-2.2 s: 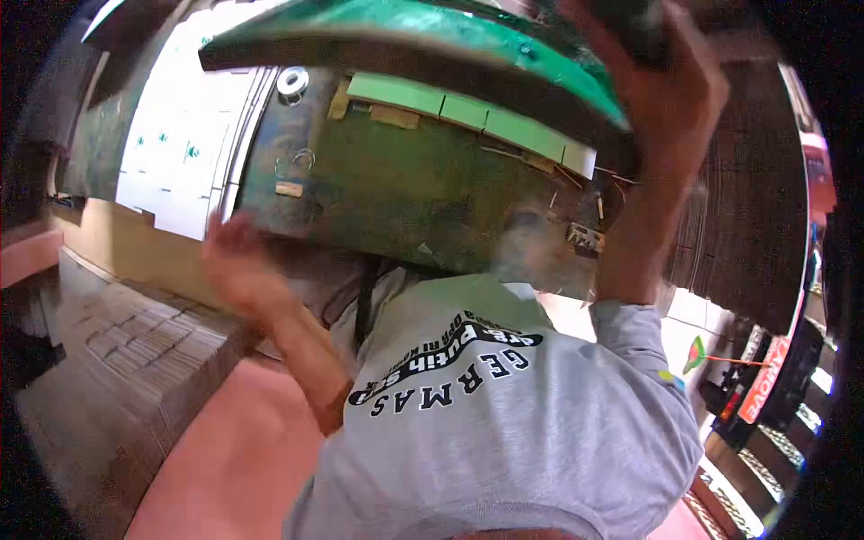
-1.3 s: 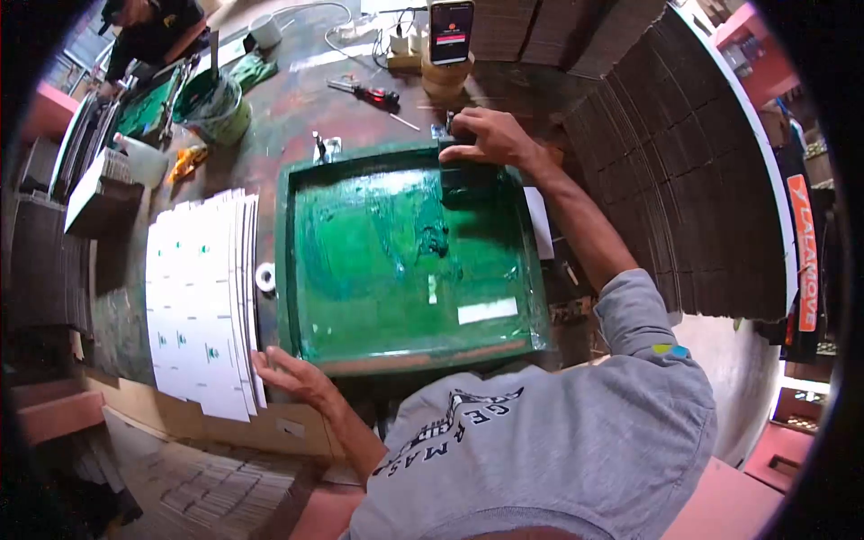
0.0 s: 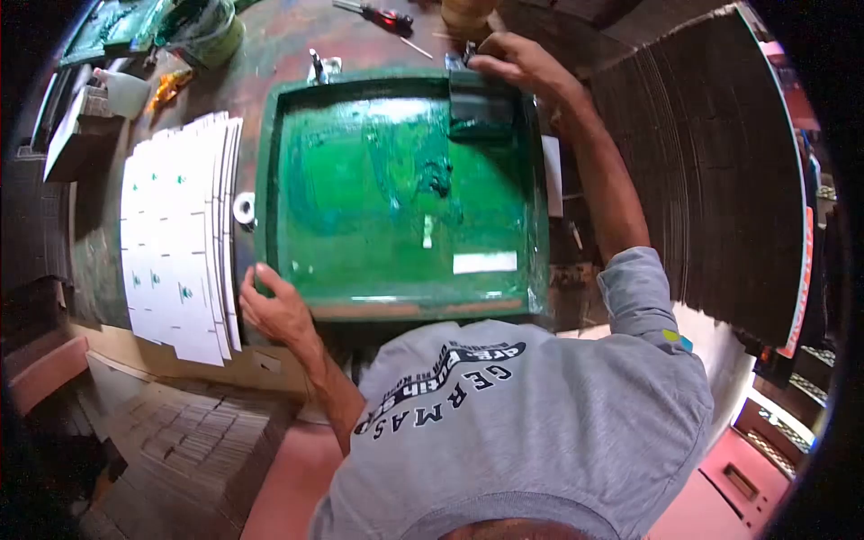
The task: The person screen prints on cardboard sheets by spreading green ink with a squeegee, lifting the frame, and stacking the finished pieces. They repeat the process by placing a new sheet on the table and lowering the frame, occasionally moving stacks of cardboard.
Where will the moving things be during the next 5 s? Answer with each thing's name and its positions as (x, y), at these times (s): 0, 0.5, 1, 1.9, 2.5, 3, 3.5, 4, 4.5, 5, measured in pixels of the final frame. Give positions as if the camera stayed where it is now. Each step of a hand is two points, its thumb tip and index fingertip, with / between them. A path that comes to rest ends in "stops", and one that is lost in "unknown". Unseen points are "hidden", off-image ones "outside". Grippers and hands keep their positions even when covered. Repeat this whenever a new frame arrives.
green screen printing frame: (402, 196) (402, 196) (402, 196) (402, 196) (402, 196) (402, 196) (402, 196) (362, 96) (378, 53) (396, 47)
dark ink-covered squeegee: (481, 97) (479, 114) (479, 133) (481, 177) (316, 163) (290, 135) (338, 193) (709, 57) hidden hidden
white die-cut cardboard sheet: (349, 322) (349, 322) (349, 322) (349, 322) (349, 322) (349, 322) (349, 322) (349, 322) (431, 177) (213, 261)
left hand: (260, 267)/(249, 272) (263, 246)/(257, 262) (265, 246)/(256, 261) (265, 245)/(259, 260) (261, 255)/(256, 264) (260, 256)/(256, 266) (249, 259)/(257, 267) (134, 266)/(171, 222) (423, 187)/(424, 107) unknown
right hand: (477, 56)/(487, 36) (479, 108)/(492, 87) (469, 142)/(491, 120) (475, 183)/(486, 156) (304, 174)/(323, 146) (295, 161)/(312, 127) (329, 206)/(344, 172) (624, 21)/(678, 21) outside unknown

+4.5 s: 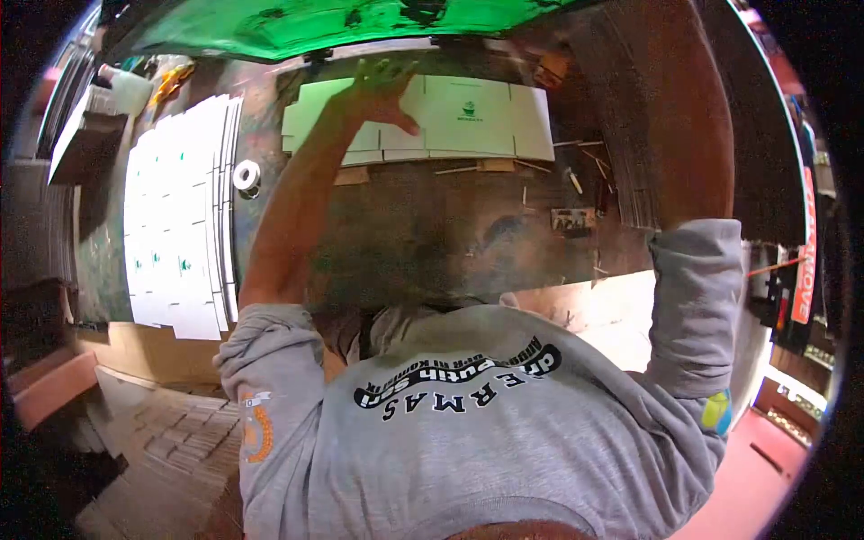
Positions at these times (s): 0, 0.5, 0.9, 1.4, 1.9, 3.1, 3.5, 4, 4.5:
green screen printing frame: (365, 16) (378, 10) (390, 6) outside outside (390, 155) stops
dark ink-covered squeegee: hidden hidden hidden hidden hidden (466, 150) (451, 63) (441, 114) (320, 160)
white die-cut cardboard sheet: (421, 119) (217, 204) (115, 283) (117, 256) (134, 233) stops

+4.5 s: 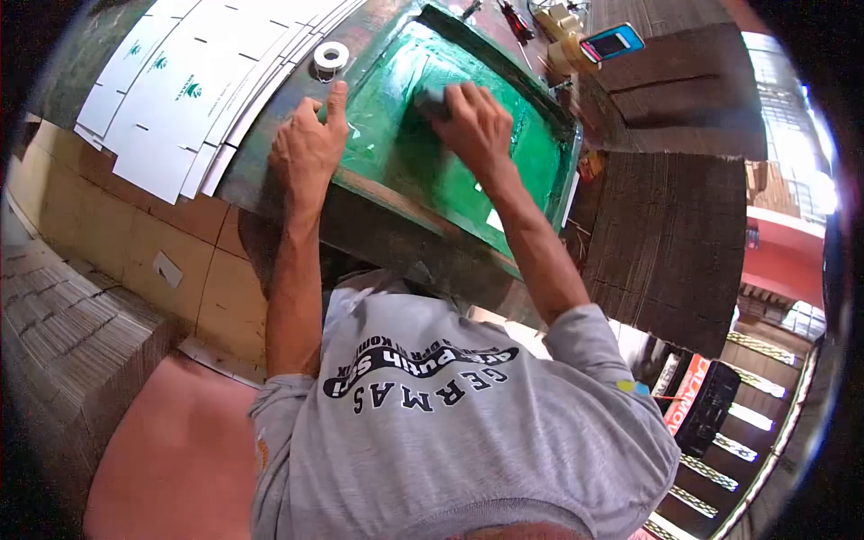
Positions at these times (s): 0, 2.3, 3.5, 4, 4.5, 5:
green screen printing frame: (452, 135) hidden (566, 32) (574, 46) (522, 97) (450, 145)
dark ink-covered squeegee: (435, 104) hidden hidden hidden hidden (584, 127)
white die-cut cardboard sheet: hidden hidden (127, 42) (224, 18) stops

